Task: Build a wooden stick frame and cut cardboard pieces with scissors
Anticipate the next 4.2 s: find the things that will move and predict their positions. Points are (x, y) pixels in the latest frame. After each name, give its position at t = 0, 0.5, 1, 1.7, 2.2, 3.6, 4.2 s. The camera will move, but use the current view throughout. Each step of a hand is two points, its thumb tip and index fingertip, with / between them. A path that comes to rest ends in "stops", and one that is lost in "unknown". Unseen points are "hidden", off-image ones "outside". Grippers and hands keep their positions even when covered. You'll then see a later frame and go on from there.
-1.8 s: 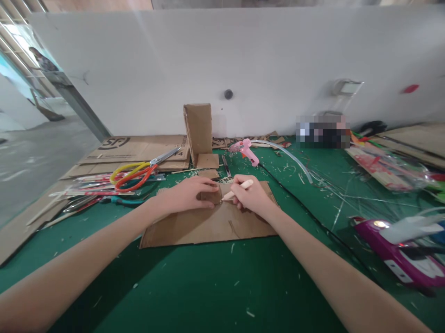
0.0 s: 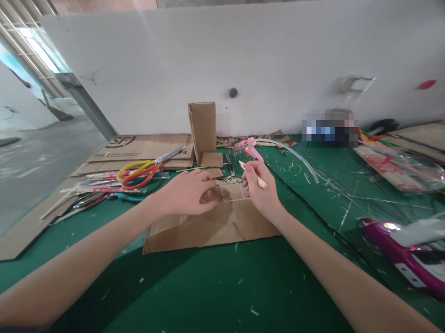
white pencil: (253, 175) (248, 179) (248, 180) (248, 186) (228, 200) (240, 195) (241, 193)
left hand: (218, 204)/(217, 193) (213, 203)/(220, 197) (215, 196)/(226, 195) (214, 198)/(224, 189) (215, 199)/(220, 191) (215, 199)/(221, 189) (214, 195)/(221, 191)
right hand: (247, 168)/(244, 170) (241, 173)/(238, 175) (241, 174)/(238, 175) (240, 179)/(239, 183) (217, 195)/(223, 203) (233, 193)/(237, 199) (230, 187)/(236, 197)

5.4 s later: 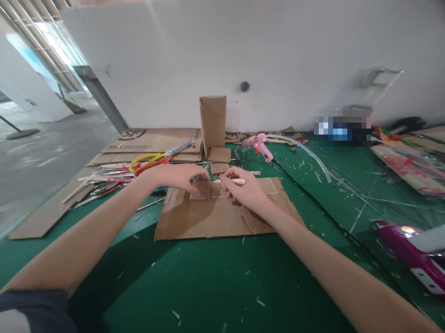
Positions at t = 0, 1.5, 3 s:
white pencil: (229, 181) (227, 188) (230, 190)
right hand: (222, 178)/(224, 183) (224, 187)/(227, 191) (228, 186)/(232, 191)

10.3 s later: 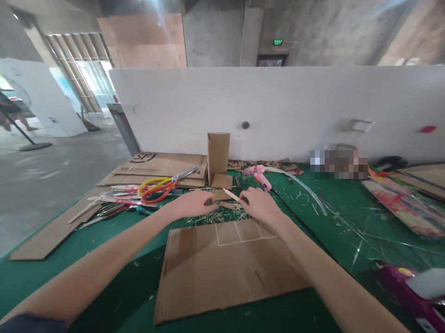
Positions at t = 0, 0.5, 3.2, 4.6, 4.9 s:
large cardboard sheet: (229, 263) (229, 263) hidden (216, 235) (217, 230)
orange and yellow scissors: (166, 184) (170, 182) (268, 208) (301, 196) (302, 196)
left hand: (220, 206)/(211, 208) (182, 187)/(175, 179) unknown
right hand: (241, 199)/(243, 202) (231, 198)/(230, 203) (253, 218)/(256, 212) (281, 195)/(276, 197) (279, 201)/(276, 202)

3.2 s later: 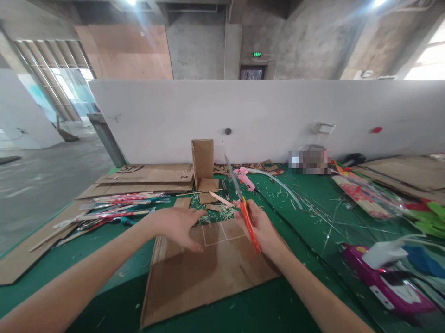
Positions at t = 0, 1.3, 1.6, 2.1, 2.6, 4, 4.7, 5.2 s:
large cardboard sheet: hidden (201, 235) (202, 231) (198, 231) (202, 224) (205, 177) (173, 154) (167, 151)
orange and yellow scissors: (243, 204) (269, 192) (269, 192) (261, 202) (268, 197) (279, 198) (261, 202) (257, 201)
right hand: (233, 216)/(237, 210) (258, 193)/(255, 196) (256, 199)/(255, 200) (249, 215)/(247, 210) (254, 196)/(251, 199) (265, 189)/(259, 195) (253, 205)/(253, 205) (250, 211)/(253, 210)

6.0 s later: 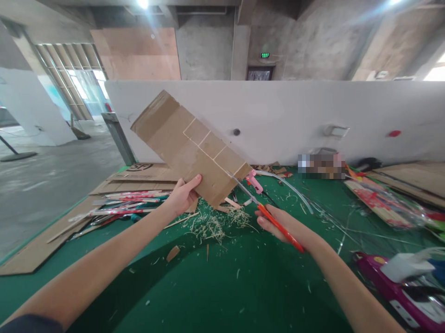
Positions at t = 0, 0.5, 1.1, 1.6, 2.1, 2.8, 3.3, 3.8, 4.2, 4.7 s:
large cardboard sheet: (191, 149) (189, 143) (185, 141) (182, 137) (178, 126) (184, 117) (182, 115) (181, 107) (182, 113) (182, 113)
orange and yellow scissors: (265, 210) (258, 210) (253, 209) (239, 205) (248, 207) (253, 207) stops
left hand: (201, 176)/(201, 172) (200, 175)/(200, 169) (195, 173)/(196, 167) (188, 166)/(187, 162) (193, 166)/(192, 158) (212, 168)/(205, 156) (211, 168)/(203, 154) (210, 168)/(202, 152) (211, 168)/(203, 154) (212, 171)/(203, 155)
right hand: (259, 223)/(265, 219) (251, 220)/(263, 221) (244, 216)/(256, 219) (229, 213)/(239, 212) (239, 211)/(249, 215) (245, 213)/(249, 214) (244, 216)/(247, 213) (245, 214)/(250, 218) stops

